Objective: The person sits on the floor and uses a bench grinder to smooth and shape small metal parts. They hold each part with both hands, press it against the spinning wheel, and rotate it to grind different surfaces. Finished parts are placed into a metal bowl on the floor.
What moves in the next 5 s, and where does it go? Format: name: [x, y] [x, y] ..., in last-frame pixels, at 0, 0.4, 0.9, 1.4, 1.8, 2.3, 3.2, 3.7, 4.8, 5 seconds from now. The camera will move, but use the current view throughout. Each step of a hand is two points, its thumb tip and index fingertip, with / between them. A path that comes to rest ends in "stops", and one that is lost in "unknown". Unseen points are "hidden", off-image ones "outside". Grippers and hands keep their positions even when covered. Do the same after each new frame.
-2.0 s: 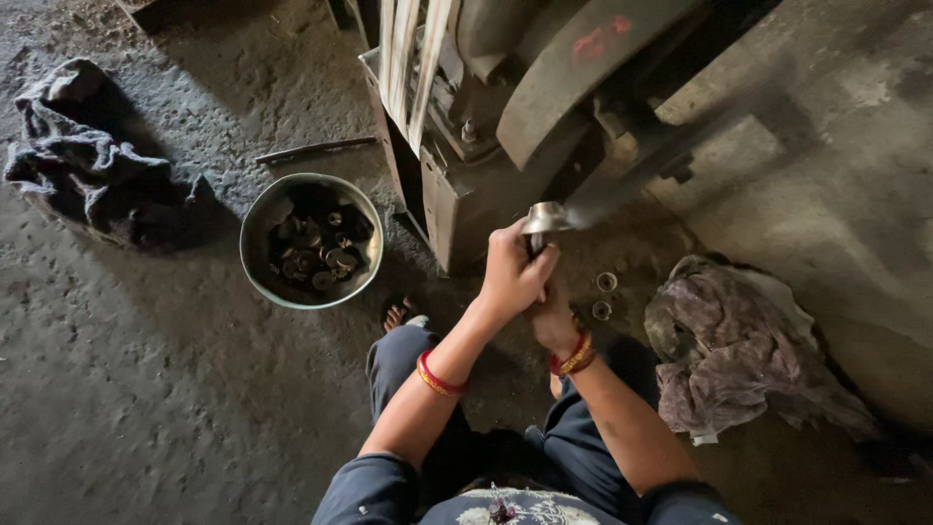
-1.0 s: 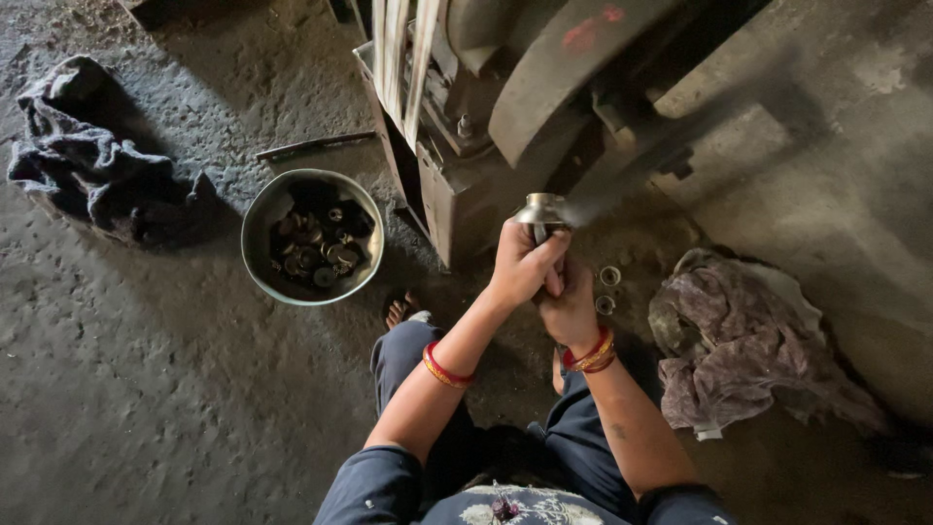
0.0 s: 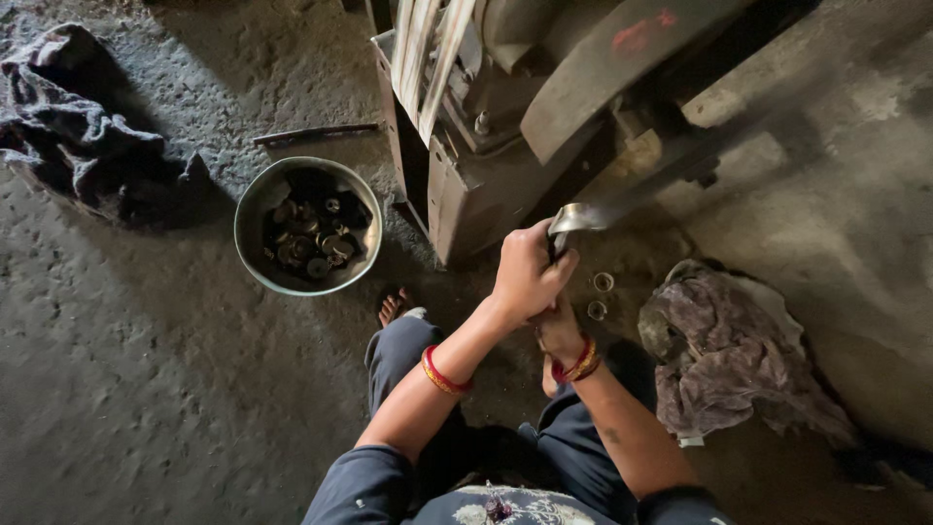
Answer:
bell-shaped brass part: [574, 219] [572, 215] [586, 229] [588, 224] [584, 227] [542, 285] [503, 269] [521, 274] [570, 243] [572, 238]
orange-handled pliers: [557, 245] [554, 240] [561, 253] [569, 247] [562, 254] [567, 292] [538, 264] [548, 279] [570, 297] [571, 296]
left hand: [572, 252]/[559, 241] [569, 248]/[551, 246] [573, 265]/[549, 254] [579, 263]/[553, 254] [574, 266]/[550, 255] [490, 319]/[511, 244] [500, 307]/[497, 252] [493, 289]/[505, 227] [582, 270]/[595, 292] [575, 270]/[586, 294]
right hand: [525, 311]/[536, 260] [527, 313]/[522, 284] [526, 312]/[501, 290] [530, 309]/[505, 286] [537, 304]/[523, 278] [562, 284]/[559, 254] [554, 278]/[572, 230] [549, 282]/[538, 249] [546, 330]/[576, 274] [536, 331]/[573, 278]

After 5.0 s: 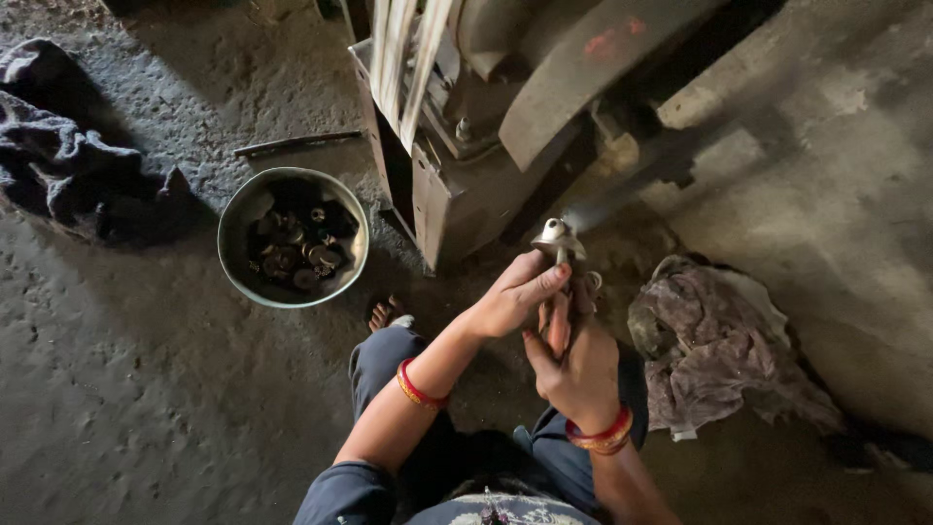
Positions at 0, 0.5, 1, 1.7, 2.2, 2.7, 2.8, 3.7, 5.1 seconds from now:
bell-shaped brass part: [558, 238] [573, 241] [576, 241] [579, 253] [587, 246] [586, 241] [586, 240] [579, 234] [585, 241]
orange-handled pliers: [560, 295] [573, 295] [581, 296] [584, 307] [590, 298] stops
left hand: [563, 269]/[575, 292] [580, 275]/[596, 271] [581, 272]/[597, 269] [585, 289]/[587, 300] [592, 279]/[601, 284] [592, 271]/[604, 269] [592, 271]/[609, 262] [588, 265]/[603, 261] [593, 274]/[613, 272]
right hand: [528, 331]/[562, 277] [540, 342]/[545, 336] [545, 340]/[582, 291] [552, 342]/[567, 310] [562, 343]/[571, 301] [559, 340]/[560, 326] [559, 339]/[563, 333] [549, 334]/[558, 313] [550, 338]/[566, 323]

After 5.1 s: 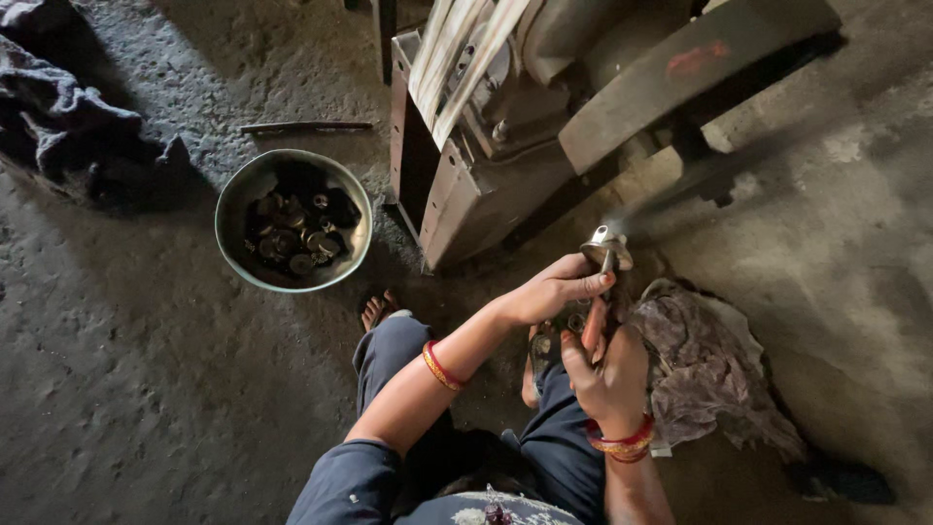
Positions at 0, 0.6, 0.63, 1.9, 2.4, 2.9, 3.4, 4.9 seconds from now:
bell-shaped brass part: [606, 246] [607, 237] [606, 238] [594, 352] [625, 394] [409, 318] [299, 271] hidden
orange-handled pliers: [601, 298] [602, 288] [601, 290] [574, 387] [588, 445] [531, 470] [520, 463] hidden
left hand: [609, 278]/[625, 279] [608, 270]/[624, 259] [608, 273]/[621, 268] [559, 375]/[606, 324] [630, 431]/[662, 380] [423, 317]/[380, 284] [292, 267]/[293, 262] [232, 333]/[229, 332]
right hand: [567, 334]/[582, 322] [568, 327]/[578, 325] [566, 328]/[580, 321] [546, 407]/[546, 352] [602, 510]/[547, 473] outside/[495, 486] outside/[489, 456] [600, 387]/[615, 374]

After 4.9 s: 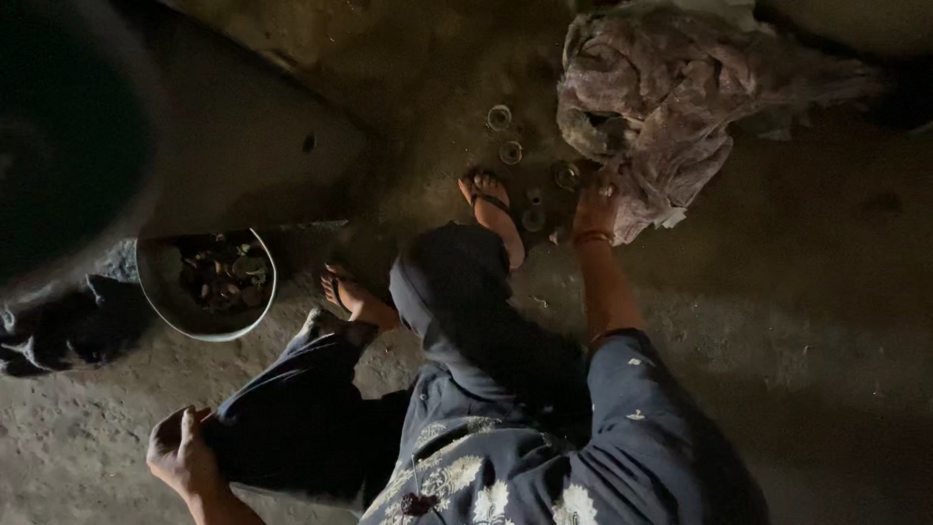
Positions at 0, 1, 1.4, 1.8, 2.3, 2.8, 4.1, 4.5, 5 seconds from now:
orange-handled pliers: hidden [442, 330] [383, 364] [398, 288] [296, 225] [240, 212] [219, 225] [211, 224] [207, 249]
bell-shaped dull metal part: hidden [377, 338] [318, 380] [361, 254] [277, 182] [217, 166] [197, 175] [181, 175] [177, 204]
left hand: [187, 410]/[189, 408] [363, 420]/[324, 336] [300, 466]/[223, 340] [250, 458]/[230, 327] [259, 301]/[223, 265] [196, 286]/[160, 245] [169, 290]/[146, 249] [155, 286]/[133, 238] [164, 304]/[140, 263]
right hand: [581, 191]/[593, 161] [449, 368]/[431, 342] [397, 402]/[369, 362] [389, 321]/[384, 306] [325, 223]/[315, 192] [269, 225]/[260, 193] [246, 232]/[249, 204] [238, 219]/[243, 187] [231, 262]/[232, 217]

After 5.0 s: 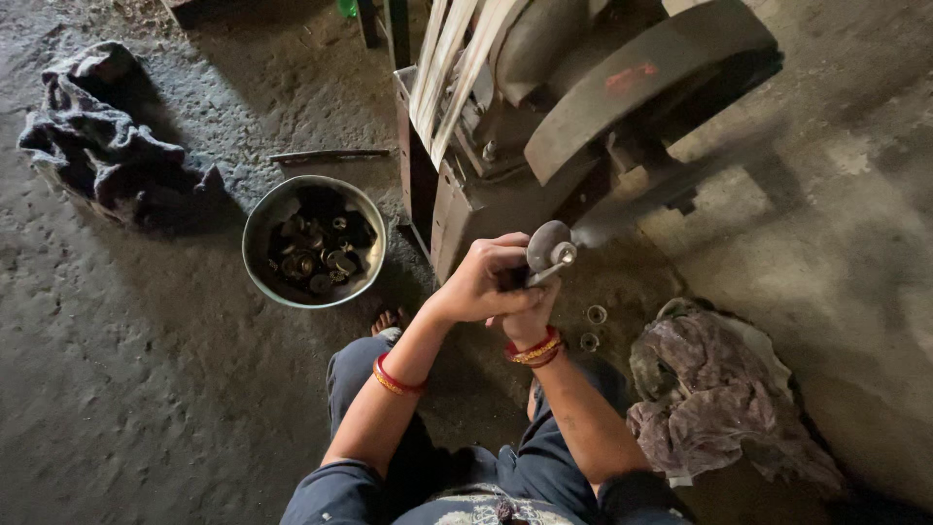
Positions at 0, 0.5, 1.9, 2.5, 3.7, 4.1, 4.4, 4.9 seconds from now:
orange-handled pliers: [532, 279] [530, 289] [542, 292] [560, 280] [560, 279] [571, 265] [572, 269] [560, 269]
bell-shaped dull metal part: [551, 248] [554, 260] [563, 263] [581, 248] [584, 254] [593, 239] [593, 243] [578, 240]
left hand: [535, 296]/[542, 266] [534, 311]/[549, 279] [547, 312]/[559, 283] [557, 301]/[561, 276] [552, 303]/[563, 271] [563, 290]/[562, 264] [566, 293]/[561, 268] [559, 293]/[562, 260]
right hand: [492, 286]/[515, 263] [508, 287]/[513, 274] [524, 288]/[526, 270] [544, 290]/[557, 277] [534, 277]/[544, 259] [547, 267]/[550, 250] [547, 269]/[550, 254] [547, 275]/[555, 245]

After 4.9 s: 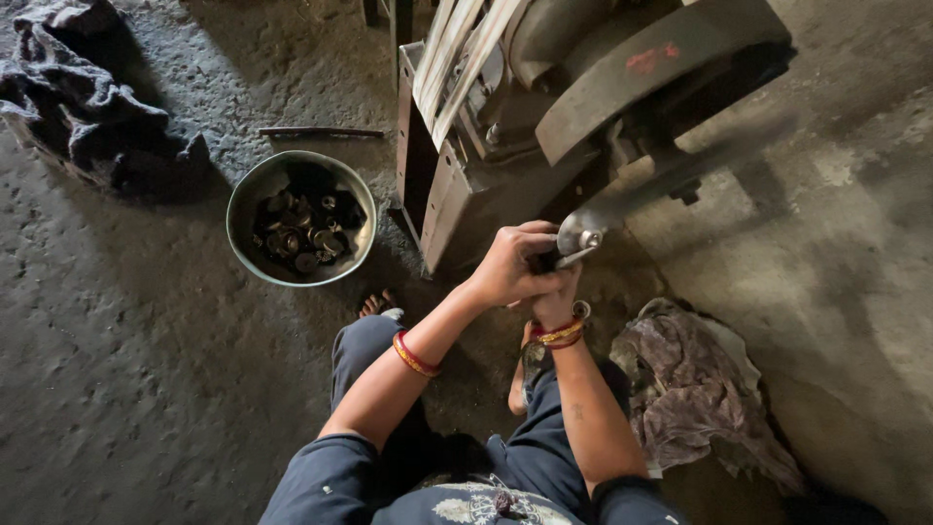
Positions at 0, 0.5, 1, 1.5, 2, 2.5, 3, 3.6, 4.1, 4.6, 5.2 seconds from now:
orange-handled pliers: [560, 262] [559, 267] [560, 260] [618, 278] [596, 267] [574, 257] [554, 248] hidden hidden [583, 257] [590, 258]
bell-shaped dull metal part: [580, 235] [576, 240] [579, 231] [631, 275] [610, 212] [620, 237] [567, 218] hidden hidden [599, 228] [607, 231]
left hand: [561, 283]/[566, 251] [556, 286]/[566, 249] [560, 279]/[572, 244] [604, 327]/[619, 279] [589, 253]/[608, 214] [593, 239]/[617, 241] [549, 267]/[553, 217] unknown
right hand: [546, 268]/[553, 240] [553, 261]/[561, 232] [545, 266]/[564, 237] [506, 244]/[513, 225] [468, 268]/[474, 260] [460, 259]/[462, 260] [530, 238]/[526, 239] [475, 249]/[479, 253] [486, 243]/[489, 240] [558, 242]/[570, 224] [563, 248]/[567, 236]

